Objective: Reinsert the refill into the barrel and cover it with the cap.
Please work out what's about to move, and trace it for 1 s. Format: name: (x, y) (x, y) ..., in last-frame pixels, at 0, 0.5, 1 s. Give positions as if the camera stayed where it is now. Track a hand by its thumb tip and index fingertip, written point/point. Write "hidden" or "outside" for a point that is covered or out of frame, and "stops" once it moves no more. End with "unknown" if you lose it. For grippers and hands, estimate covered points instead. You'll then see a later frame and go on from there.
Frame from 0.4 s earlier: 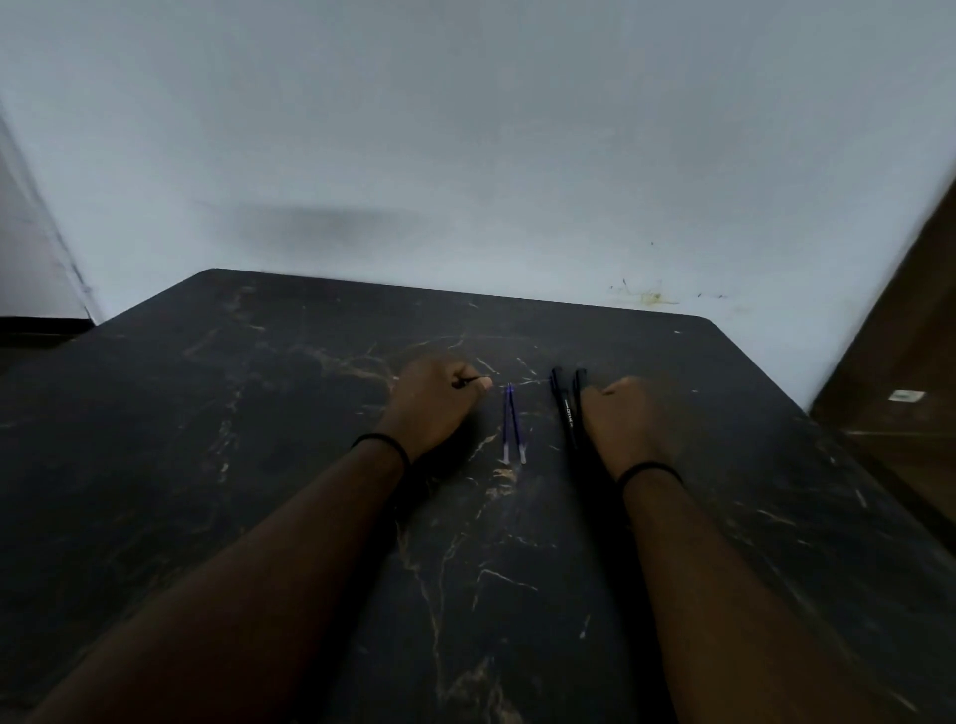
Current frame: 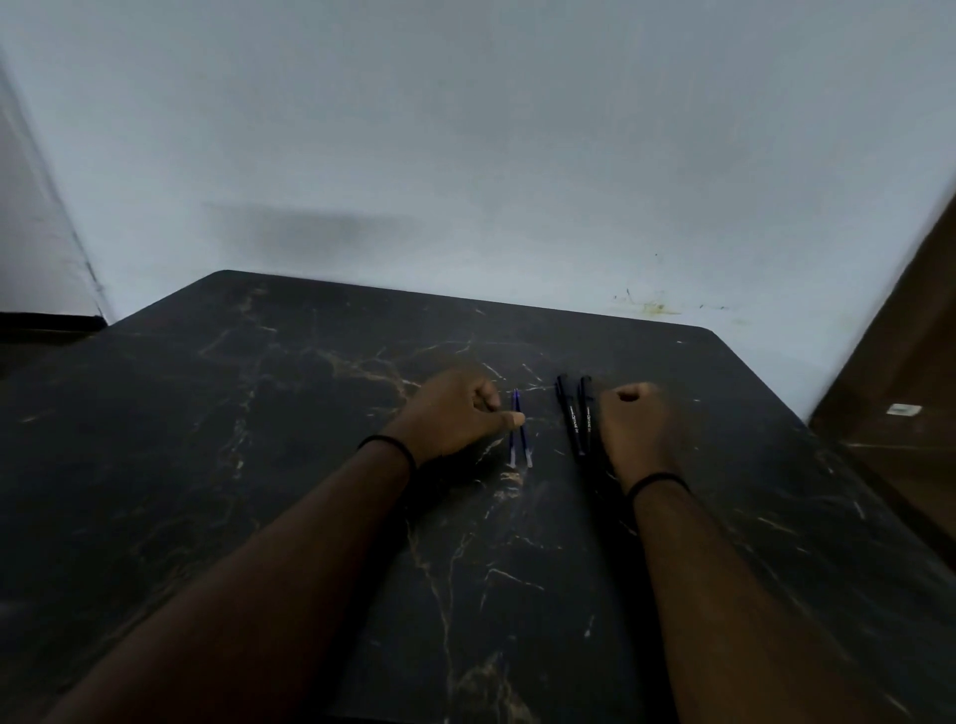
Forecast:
blue pen refill: (523, 430) (520, 432) (507, 416)
left hand: (521, 419)/(496, 416) (516, 468)/(493, 429) (498, 442)/(480, 419)
right hand: (607, 393)/(602, 402) (532, 420)/(536, 440) (513, 409)/(515, 427)

